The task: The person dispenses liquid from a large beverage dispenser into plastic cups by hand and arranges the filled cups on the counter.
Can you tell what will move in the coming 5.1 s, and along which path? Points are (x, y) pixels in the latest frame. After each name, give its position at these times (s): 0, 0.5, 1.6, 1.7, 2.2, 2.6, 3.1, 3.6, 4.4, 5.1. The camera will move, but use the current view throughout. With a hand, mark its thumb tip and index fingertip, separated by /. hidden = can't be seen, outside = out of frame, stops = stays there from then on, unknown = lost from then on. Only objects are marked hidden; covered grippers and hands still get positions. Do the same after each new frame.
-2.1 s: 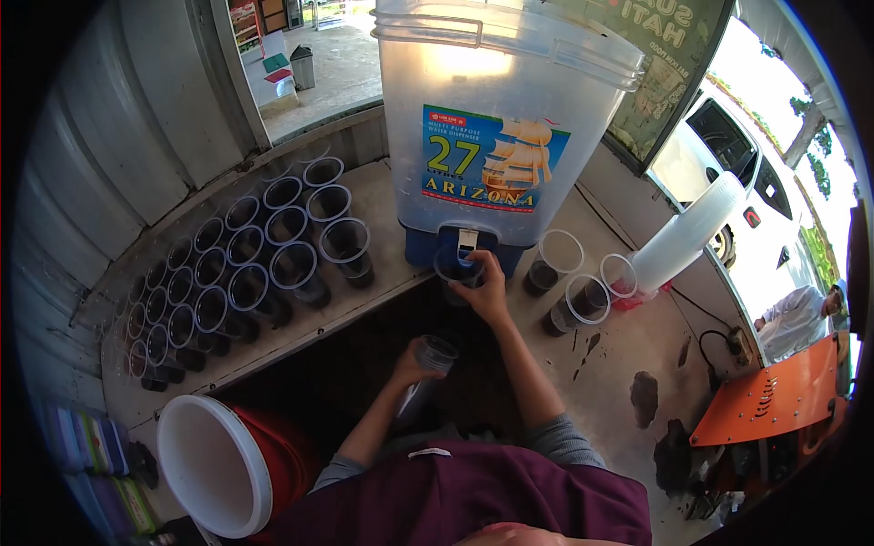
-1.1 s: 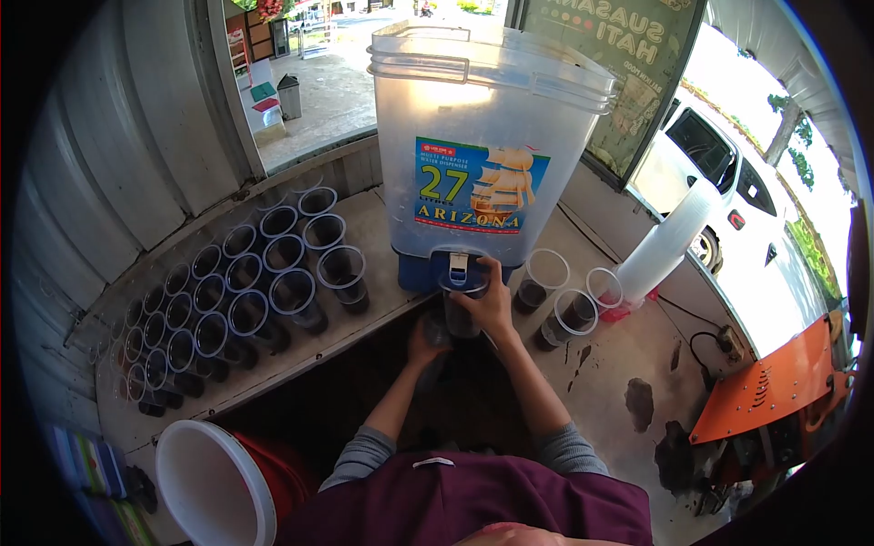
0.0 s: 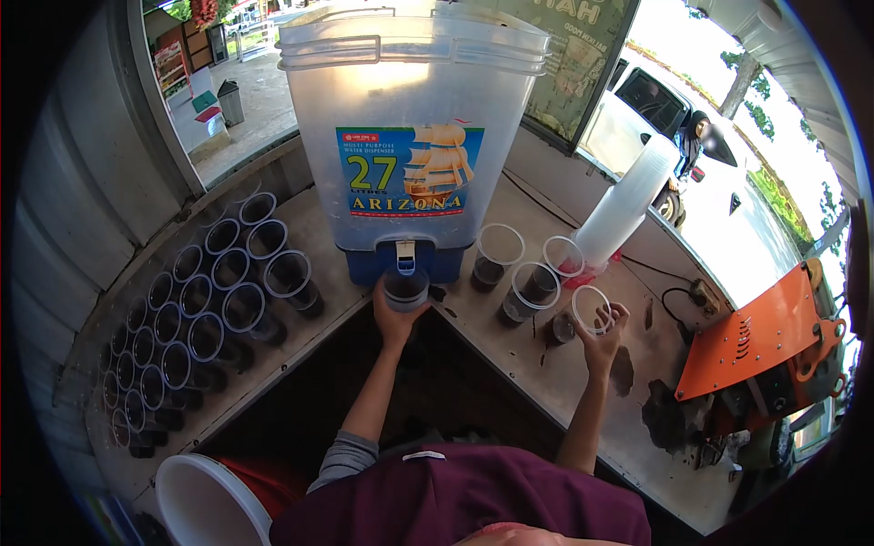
stack of clear plastic cups: (406, 298) (407, 296) (427, 406) (430, 401) (415, 398) (404, 402) (399, 403) stops
left hand: (428, 304)/(386, 275) (429, 302)/(389, 274) (443, 411)/(440, 374) (441, 409)/(440, 371) (423, 388)/(413, 358) (406, 387)/(402, 364) (399, 382)/(392, 365) (398, 380)/(392, 365) (401, 383)/(394, 365) (403, 386)/(391, 360)
right hand: (577, 326)/(611, 304) (442, 322)/(457, 297) (402, 292)/(409, 260) (402, 293)/(410, 260) (404, 294)/(411, 260) (404, 295)/(410, 262) stops

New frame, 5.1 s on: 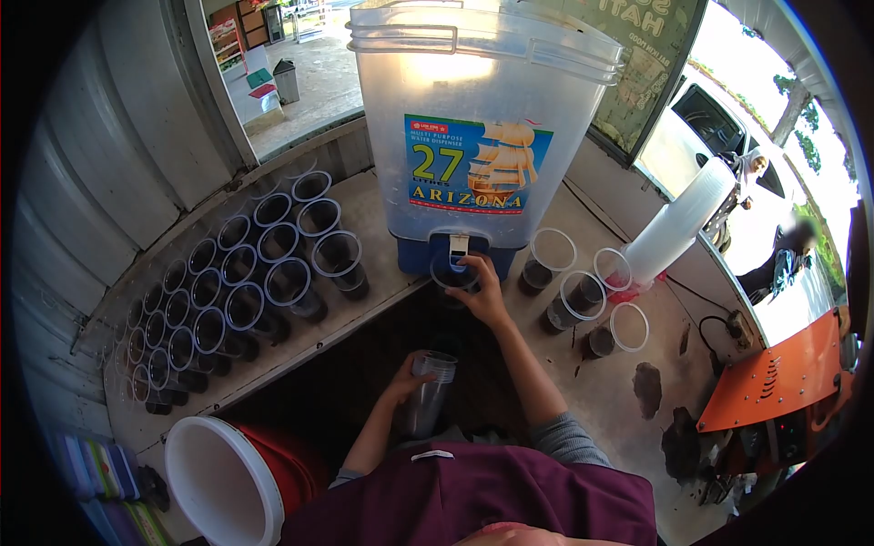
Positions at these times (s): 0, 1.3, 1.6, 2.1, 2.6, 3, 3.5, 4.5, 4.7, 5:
stack of clear plastic cups: (427, 389) (449, 294) (453, 289) (455, 286) (454, 288) (450, 290) (445, 374) (424, 380) (338, 369) (344, 380)
clear plastic cup: (455, 277) (611, 400) (695, 361) (660, 321) stops
left hand: (436, 378)/(427, 351) (468, 304)/(431, 274) (472, 300)/(435, 270) (473, 299)/(435, 268) (473, 300)/(435, 269) (465, 294)/(431, 266) (464, 354)/(443, 334) (418, 349)/(425, 336) (296, 357)/(311, 309) (301, 365)/(309, 314)
right hand: (450, 291)/(462, 261) (609, 437)/(641, 367) (675, 375)/(719, 352) (650, 325)/(683, 312) (477, 321)/(497, 291) (439, 293)/(475, 262) (449, 284)/(462, 258) stops

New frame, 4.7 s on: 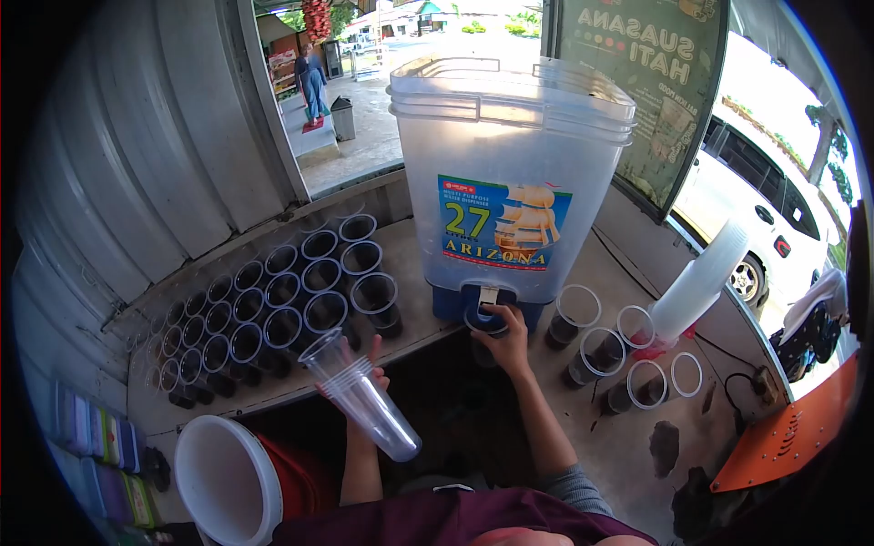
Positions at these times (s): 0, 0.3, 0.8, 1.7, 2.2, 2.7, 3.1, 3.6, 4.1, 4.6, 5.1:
stack of clear plastic cups: (361, 396) (364, 406) (385, 400) (410, 405) (447, 390) (453, 389) (458, 383) (458, 375) (471, 355) (483, 336) (485, 332)
clear plastic cup: (486, 330) (487, 330) (486, 331) (486, 330) (488, 328) (487, 329) (486, 327) (485, 326) (529, 397) (694, 435) (669, 424)
left hand: (323, 379)/(344, 338) (327, 386)/(341, 343) (327, 389)/(386, 344) (362, 390)/(405, 359) (465, 390)/(450, 357) (473, 393)/(456, 364) (472, 386)/(450, 353) (476, 379)/(456, 345) (484, 366)/(463, 334) (501, 349)/(469, 316) (500, 347)/(470, 315)
right hand: (476, 335)/(488, 308) (478, 334)/(491, 308) (474, 336)/(485, 309) (475, 335)/(488, 307) (479, 333)/(501, 300) (478, 337)/(495, 309) (477, 335)/(504, 304) (474, 331)/(507, 304) (523, 415)/(551, 365) (684, 441)/(726, 430) (666, 425)/(704, 417)

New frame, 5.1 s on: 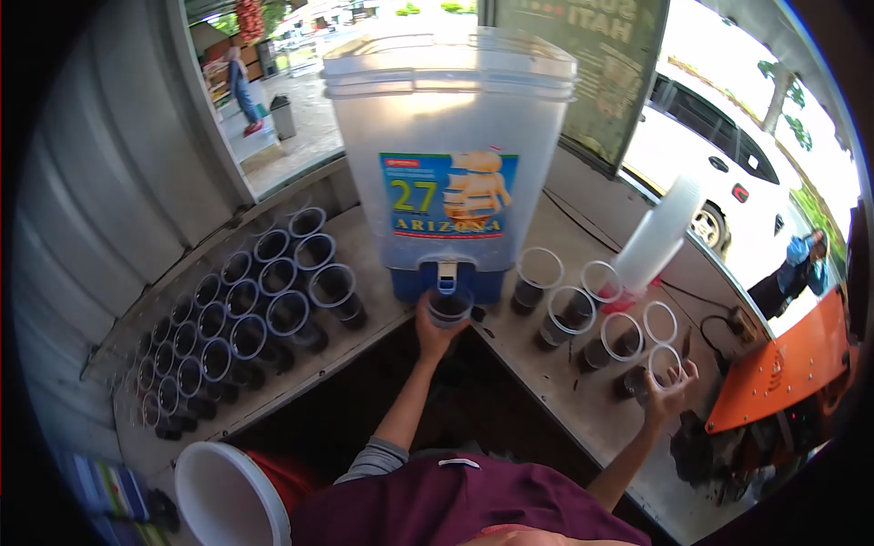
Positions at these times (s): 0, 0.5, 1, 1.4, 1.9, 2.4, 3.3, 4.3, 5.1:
stack of clear plastic cups: (449, 307) (448, 309) (445, 365) (467, 421) (456, 419) (453, 413) stops
left hand: (468, 321)/(432, 292) (466, 321)/(429, 290) (457, 349)/(443, 324) (483, 418)/(482, 394) (468, 414)/(466, 391) (463, 400)/(458, 381) (462, 396)/(455, 378) stops
right hand: (648, 374)/(686, 361) (470, 353)/(485, 324) (439, 309)/(457, 271) (440, 312)/(451, 286) stops

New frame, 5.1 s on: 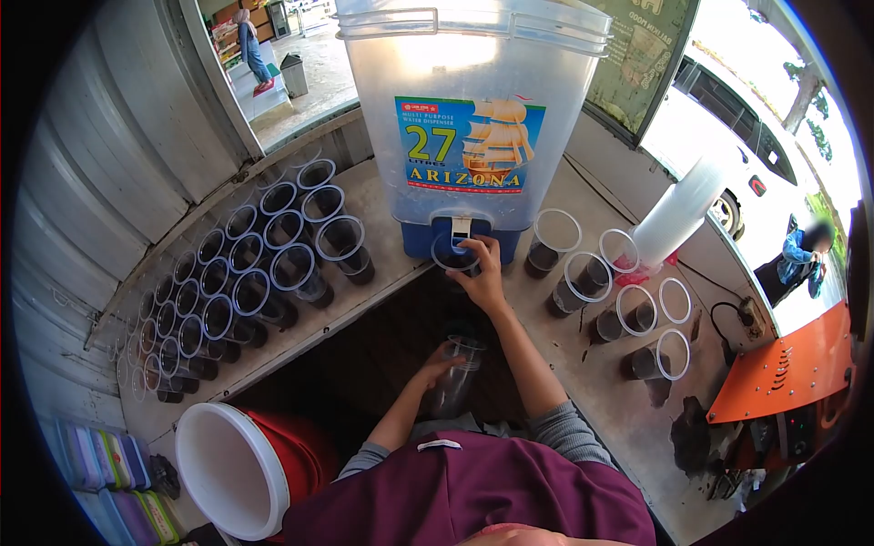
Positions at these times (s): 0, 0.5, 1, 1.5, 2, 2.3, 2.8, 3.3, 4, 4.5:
stack of clear plastic cups: (455, 374) (452, 373) (442, 366) (447, 294) (450, 280) (458, 268) (458, 268) (455, 267) (441, 302) (432, 323)
clear plastic cup: (456, 259) (457, 260) (458, 260) (491, 305) (673, 406) (721, 406) (695, 357) stops
left hand: (467, 360)/(458, 342) (468, 359)/(458, 341) (460, 354)/(442, 330) (469, 301)/(439, 272) (472, 291)/(435, 268) (482, 276)/(441, 252) (481, 276)/(441, 253) (477, 276)/(439, 250) (453, 261)/(453, 242) (450, 327)/(431, 304)

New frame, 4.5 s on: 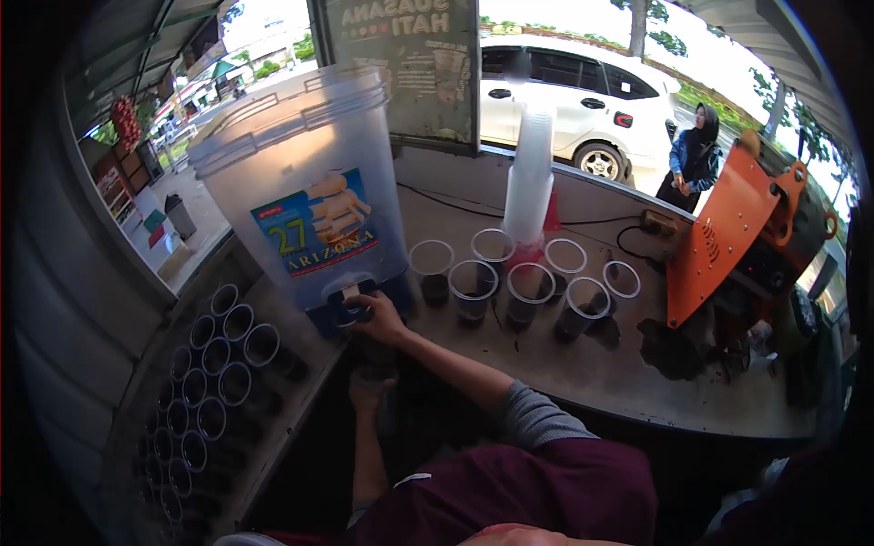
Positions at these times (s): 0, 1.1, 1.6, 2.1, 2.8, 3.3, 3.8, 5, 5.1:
stack of clear plastic cups: (374, 386) (404, 438) (400, 434) (383, 414) (386, 414) (390, 420) stops
left hand: (390, 382)/(366, 371) (404, 423)/(390, 414) (400, 419)/(385, 407) (392, 399)/(367, 386) (394, 399)/(366, 386) (391, 402)/(368, 392) (392, 404)/(368, 393) stops

